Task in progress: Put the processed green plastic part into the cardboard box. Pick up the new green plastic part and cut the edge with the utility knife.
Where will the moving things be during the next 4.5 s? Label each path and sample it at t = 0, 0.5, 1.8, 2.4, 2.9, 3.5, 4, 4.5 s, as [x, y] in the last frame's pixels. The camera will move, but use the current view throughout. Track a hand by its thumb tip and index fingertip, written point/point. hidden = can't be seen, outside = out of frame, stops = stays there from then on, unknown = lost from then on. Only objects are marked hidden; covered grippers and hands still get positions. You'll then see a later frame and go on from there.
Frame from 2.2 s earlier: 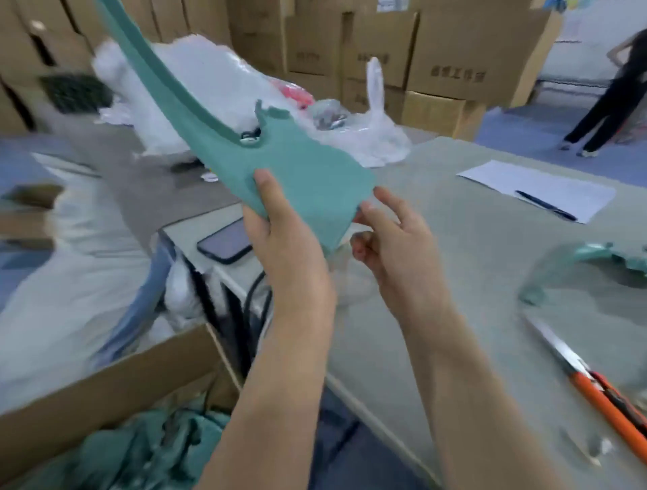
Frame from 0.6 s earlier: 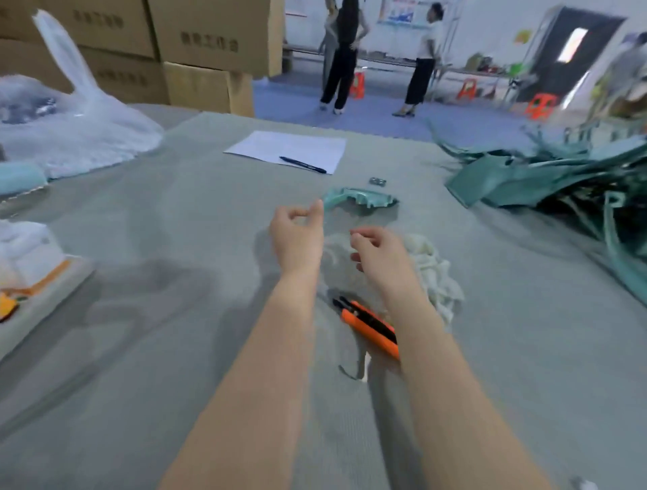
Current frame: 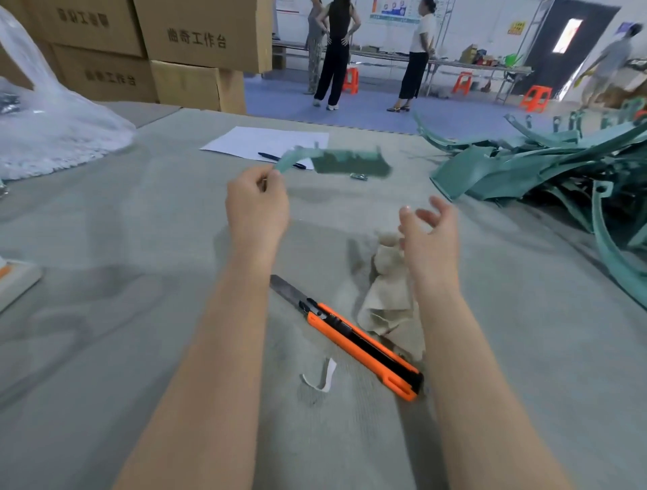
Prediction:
green plastic part: [334, 161] [376, 176] [318, 191] [311, 185] [341, 214] [340, 216] [331, 212] [322, 194]
orange utility knife: [352, 340] [352, 340] [352, 340] [430, 248] [435, 270] [413, 280] [377, 267] [406, 253]
beige cloth: [392, 298] [392, 298] [392, 298] [392, 298] [392, 298] [383, 299] [363, 303] [376, 299]
left hand: [269, 177]/[285, 186] [359, 58]/[377, 114] [302, 199]/[309, 201] [299, 199]/[304, 200] [314, 239]/[324, 245] [313, 241]/[321, 238] [312, 236]/[319, 226] [308, 221]/[314, 216]
right hand: [406, 207]/[426, 196] [401, 212]/[393, 208] [339, 279]/[361, 291] [417, 208]/[417, 229] [428, 234]/[427, 244] [402, 241]/[394, 254] [357, 234]/[343, 232] [394, 214]/[392, 232]

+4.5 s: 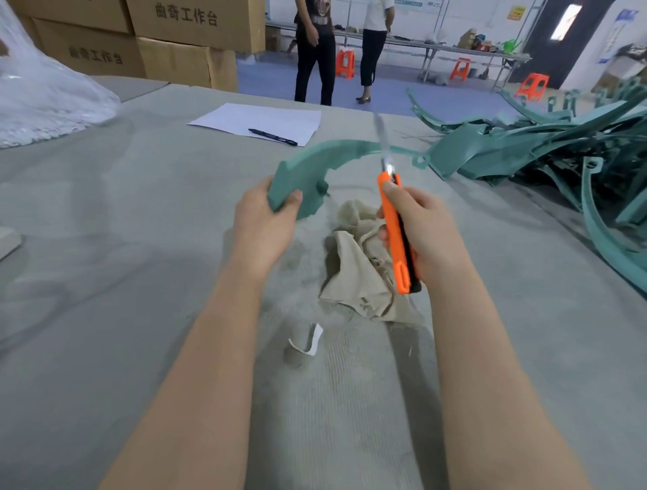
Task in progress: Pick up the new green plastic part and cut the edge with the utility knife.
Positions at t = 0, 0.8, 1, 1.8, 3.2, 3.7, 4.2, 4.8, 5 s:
green plastic part: [313, 170] [346, 190] [341, 171] [310, 191] [307, 197] [305, 200] [300, 197] [291, 191] [300, 194]
orange utility knife: [395, 222] [429, 174] [427, 168] [391, 229] [388, 212] [382, 213] [349, 226] [358, 222] [379, 210]
left hand: [296, 189]/[302, 184] [323, 202]/[325, 201] [317, 170]/[295, 150] [299, 197]/[316, 205] [312, 189]/[310, 188] [314, 190]/[312, 192] [303, 192]/[300, 194] [292, 185]/[291, 188] [303, 185]/[300, 185]
right hand: [383, 182]/[381, 201] [395, 175]/[415, 171] [392, 175]/[418, 177] [373, 181]/[368, 208] [390, 176]/[385, 220] [382, 179]/[375, 220] [344, 198]/[350, 238] [356, 183]/[345, 211] [384, 177]/[370, 197]

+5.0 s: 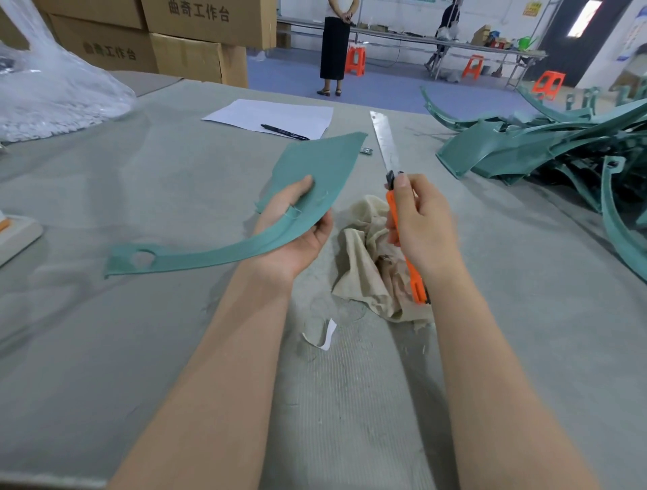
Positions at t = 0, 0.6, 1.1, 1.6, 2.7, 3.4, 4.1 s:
green plastic part: [315, 190] [321, 191] [309, 188] [314, 192] [308, 189] [274, 181] [258, 167]
orange utility knife: [395, 207] [384, 206] [356, 217] [359, 216] [358, 217] [324, 234] [323, 238]
left hand: [319, 180]/[316, 180] [330, 183]/[326, 184] [312, 173]/[313, 174] [317, 179]/[320, 182] [311, 178]/[316, 181] [282, 184]/[284, 186] [270, 170]/[267, 166]
right hand: [400, 173]/[385, 194] [384, 173]/[383, 220] [350, 187]/[361, 233] [355, 184]/[362, 229] [355, 183]/[361, 230] [310, 207]/[330, 251] [308, 209]/[326, 253]

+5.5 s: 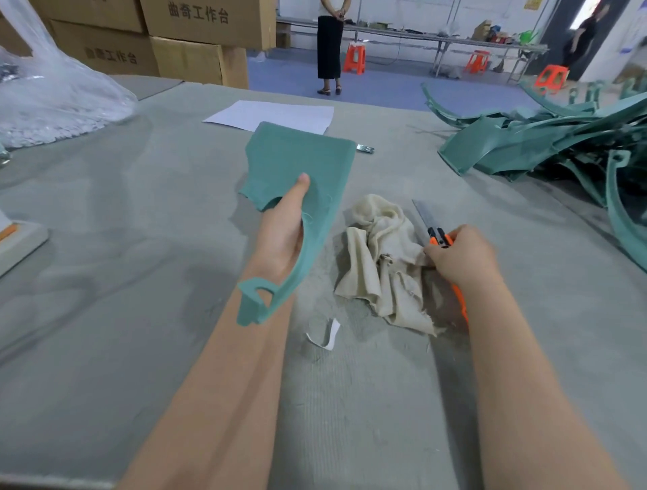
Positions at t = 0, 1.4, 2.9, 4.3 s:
green plastic part: [311, 182] [329, 161] [364, 158] [337, 182]
orange utility knife: [444, 253] [378, 214] [420, 243] [434, 199]
left hand: [310, 175]/[315, 176] [304, 150]/[337, 166] [362, 161]/[375, 166] [322, 192]/[328, 183]
right hand: [429, 246]/[445, 249] [324, 210]/[369, 197] [407, 191]/[416, 201] [421, 168]/[427, 206]

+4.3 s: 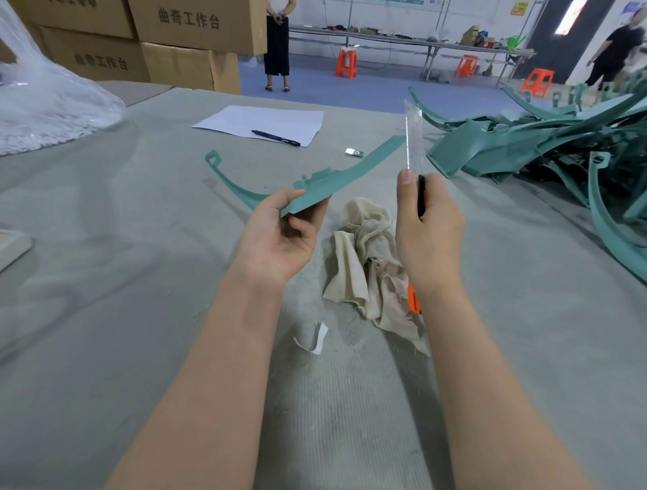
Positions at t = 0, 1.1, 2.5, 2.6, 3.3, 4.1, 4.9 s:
green plastic part: [323, 186] [302, 186] [296, 182] [296, 181] [286, 183] [268, 176] [270, 191]
orange utility knife: [419, 202] [356, 217] [351, 220] [347, 221] [341, 222] [380, 204] [360, 218]
left hand: [309, 196]/[315, 188] [294, 198]/[303, 186] [290, 188]/[297, 182] [293, 188]/[298, 183] [283, 187]/[291, 181] [292, 170]/[294, 166] [301, 178]/[318, 169]
right hand: [405, 172]/[412, 209] [329, 194]/[348, 225] [321, 200]/[344, 228] [318, 202]/[343, 228] [310, 203]/[329, 229] [367, 180]/[359, 177] [336, 204]/[344, 197]

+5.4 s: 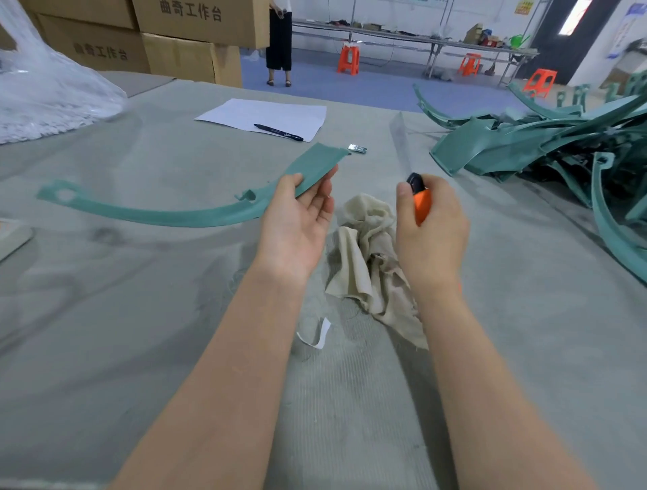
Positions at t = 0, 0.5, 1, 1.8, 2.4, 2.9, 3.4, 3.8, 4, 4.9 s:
green plastic part: [283, 182] [279, 184] [280, 179] [292, 172] [284, 181] [287, 188] [294, 174] [301, 170] [308, 174] [337, 177]
orange utility knife: [421, 202] [370, 215] [415, 206] [403, 199] [432, 210] [430, 219] [411, 218] [417, 219] [419, 221] [431, 200]
left hand: [303, 178]/[318, 166] [306, 178]/[319, 168] [305, 177]/[315, 166] [319, 178]/[319, 162] [310, 179]/[309, 171] [310, 183]/[319, 174] [318, 178]/[321, 167] [325, 177]/[330, 167] [322, 179]/[332, 176] [332, 183]/[347, 183]
right hand: [406, 181]/[410, 180] [344, 196]/[352, 197] [400, 177]/[397, 186] [378, 186]/[380, 191] [409, 193]/[403, 198] [414, 188]/[402, 176] [374, 178]/[376, 193] [396, 188]/[387, 197] [404, 164]/[388, 198] [431, 156]/[413, 203]

